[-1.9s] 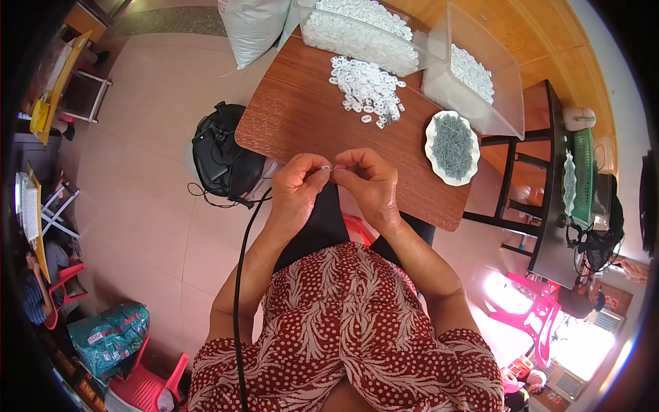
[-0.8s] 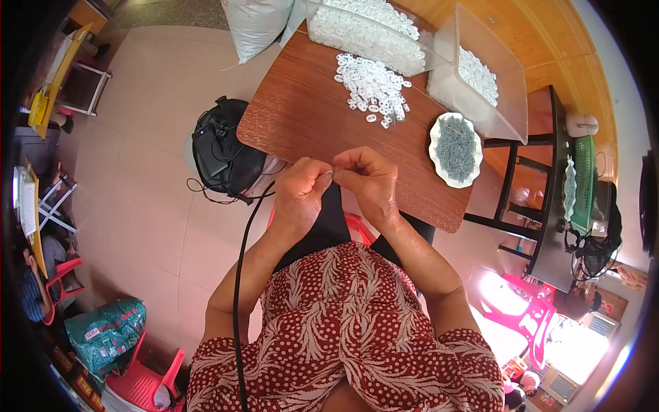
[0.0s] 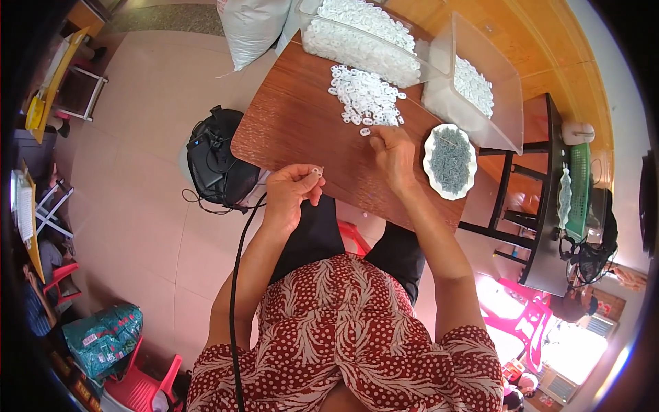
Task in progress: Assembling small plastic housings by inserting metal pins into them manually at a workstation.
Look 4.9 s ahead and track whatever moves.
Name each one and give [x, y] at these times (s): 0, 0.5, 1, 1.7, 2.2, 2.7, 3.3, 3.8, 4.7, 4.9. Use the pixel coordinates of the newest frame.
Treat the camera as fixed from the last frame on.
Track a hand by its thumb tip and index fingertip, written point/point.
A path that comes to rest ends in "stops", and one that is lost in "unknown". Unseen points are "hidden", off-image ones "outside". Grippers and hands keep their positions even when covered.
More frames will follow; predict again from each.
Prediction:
small translucent plastic insert: [316, 171] [316, 172] [311, 174] [313, 173] [318, 177] [318, 181] [316, 181] [313, 182] [306, 185] [303, 186]
white oval plastic housing: [364, 131] [364, 131] [364, 131] [344, 147] [329, 172] [320, 176] [311, 178] [306, 180] [300, 183] [296, 186]
left hand: [316, 171]/[320, 170] [314, 172]/[318, 172] [309, 174]/[313, 173] [309, 171]/[313, 172] [315, 177]/[317, 176] [314, 180]/[315, 180] [311, 178]/[314, 175] [310, 181]/[307, 164] [299, 184]/[299, 170] [295, 185]/[296, 169]
right hand: [375, 138]/[373, 131] [372, 138]/[362, 133] [369, 140]/[370, 134] [347, 149]/[350, 145] [337, 165]/[334, 161] [328, 169]/[326, 165] [321, 173]/[318, 172] [317, 176]/[315, 173] [311, 189]/[309, 169] [308, 192]/[307, 168]

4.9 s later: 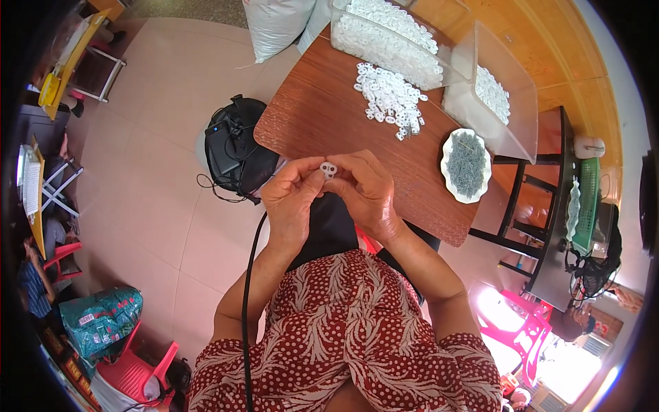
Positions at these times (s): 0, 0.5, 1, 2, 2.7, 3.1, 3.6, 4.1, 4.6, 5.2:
white oval plastic housing: [327, 169] [320, 171] [313, 175] hidden hidden hidden hidden hidden hidden hidden
small translucent plastic insert: hidden hidden hidden [400, 135] [400, 135] [394, 141] [396, 140] hidden hidden [342, 155]
left hand: [320, 173]/[322, 157] [311, 177]/[313, 159] [303, 180]/[306, 167] [352, 152]/[356, 144] [379, 140]/[383, 131] [374, 142]/[379, 134] [371, 144]/[375, 134] [366, 140]/[367, 140] [343, 142]/[341, 138] [343, 155]/[344, 155]
right hand: [331, 181]/[333, 158] [322, 180]/[327, 157] [318, 184]/[322, 163] [485, 127]/[483, 128] [407, 141]/[409, 136] [397, 153]/[396, 145] [396, 145]/[399, 146] [368, 149]/[369, 145] [368, 134]/[374, 134] [366, 157]/[369, 156]

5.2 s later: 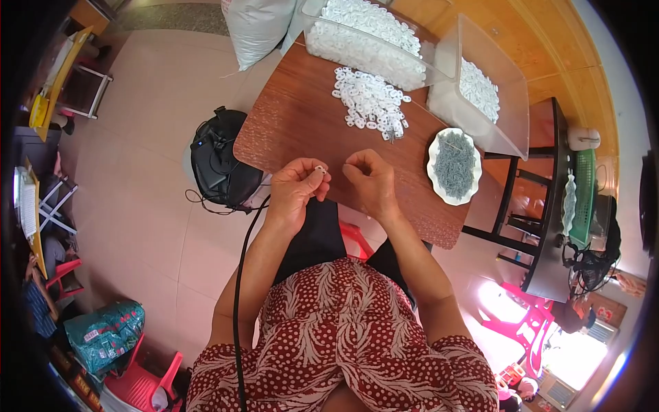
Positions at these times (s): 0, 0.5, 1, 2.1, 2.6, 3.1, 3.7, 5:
small translucent plastic insert: [319, 169] [329, 187] [327, 194] [318, 194] [319, 191] [312, 185] [314, 180] [311, 166]
thin metal pin: hidden [336, 185] [334, 191] [324, 191] [320, 186] [316, 182] hidden [318, 164]
left hand: [320, 168]/[322, 168] [330, 186]/[331, 185] [331, 194]/[330, 190] [320, 194]/[322, 191] [317, 191]/[321, 190] [312, 182]/[315, 181] [313, 179]/[316, 177] [311, 165]/[314, 164]
right hand: [346, 166]/[349, 165] [343, 189]/[344, 180] [339, 193]/[343, 184] [330, 192]/[328, 182] [329, 187]/[326, 178] [323, 182]/[321, 180] [322, 180]/[324, 180] [371, 131]/[372, 126]

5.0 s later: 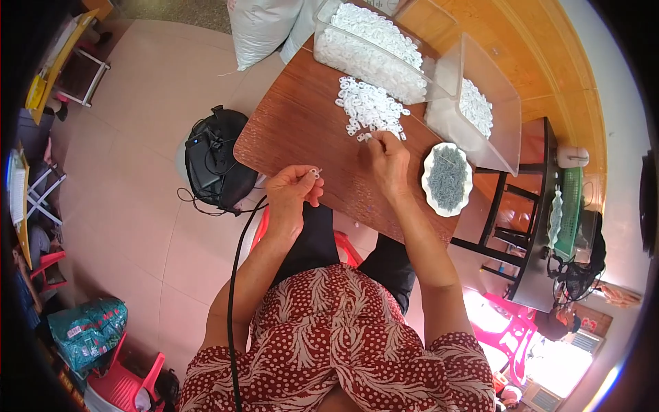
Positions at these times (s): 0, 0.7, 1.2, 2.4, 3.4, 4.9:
small translucent plastic insert: [314, 172] [327, 180] [326, 187] [322, 188] [319, 191] hidden
thin metal pin: [320, 170] [333, 177] [330, 184] hidden hidden hidden
white oval plastic housing: [364, 136] [347, 171] [337, 178] [323, 182] [317, 185] [314, 203]
left hand: [313, 170]/[316, 170] [325, 179]/[327, 177] [323, 185]/[326, 184] [320, 184]/[322, 184] [312, 185]/[314, 176] [306, 205]/[311, 193]
right hand: [372, 141]/[374, 136] [352, 171]/[347, 163] [345, 179]/[339, 172] [329, 185]/[326, 179] [324, 195]/[320, 174] [312, 212]/[323, 191]

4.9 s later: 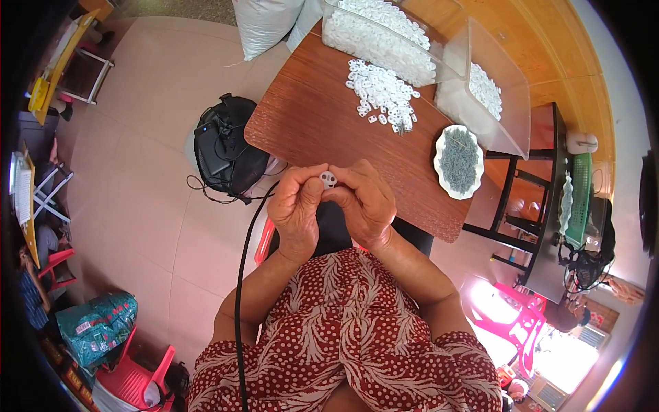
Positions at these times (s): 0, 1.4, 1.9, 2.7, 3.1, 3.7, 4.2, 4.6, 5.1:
white oval plastic housing: [327, 179] [407, 157] hidden hidden hidden hidden hidden hidden hidden
small translucent plastic insert: hidden hidden hidden [368, 119] [368, 119] [366, 140] [363, 164] [349, 165] [347, 169]
left hand: [319, 182]/[324, 170] [333, 187]/[336, 172] [296, 292]/[303, 271] [269, 308]/[281, 296] [281, 326]/[296, 294] [275, 289]/[288, 278] [355, 177]/[354, 165] [348, 175]/[347, 166] [346, 167]/[346, 167]
right hand: [325, 189]/[336, 167] [411, 159]/[414, 155] [472, 134]/[479, 124] [397, 143]/[405, 135] [374, 127]/[377, 119] [371, 132]/[370, 127] [368, 164]/[367, 166] [356, 175]/[355, 172] [401, 138]/[404, 138]

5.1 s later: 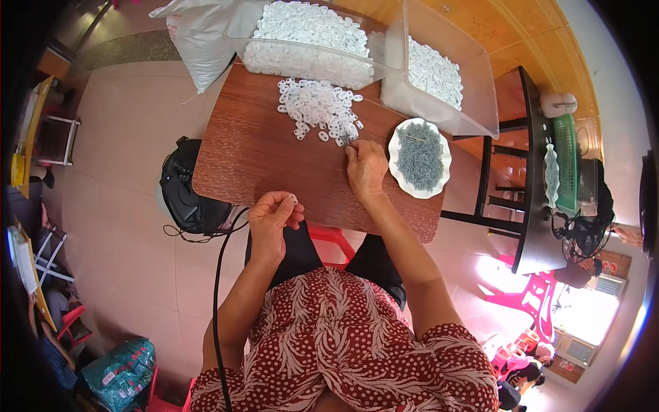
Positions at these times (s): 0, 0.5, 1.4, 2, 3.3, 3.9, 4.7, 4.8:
small translucent plastic insert: [293, 199] [293, 199] [297, 209] [292, 218] [274, 205] [277, 200] [288, 213] [287, 213]
thin metal pin: hidden hidden [305, 212] [298, 218] [279, 204] [282, 198] [289, 209] [289, 210]
white oval plastic housing: [323, 135] [323, 135] [323, 135] [323, 135] [323, 135] [322, 137] [291, 202] [290, 202]
left hand: [291, 197]/[292, 197] [289, 197]/[292, 199] [296, 210]/[298, 208] [294, 218]/[295, 217] [273, 204]/[276, 205] [274, 200]/[277, 200] [283, 211]/[286, 204] [284, 213]/[286, 205]
right hand: [351, 147]/[354, 147] [353, 154]/[356, 154] [310, 213]/[309, 200] [300, 221]/[302, 209] [321, 162]/[323, 156] [325, 137]/[327, 135] [299, 200]/[294, 194] [297, 200]/[293, 195]

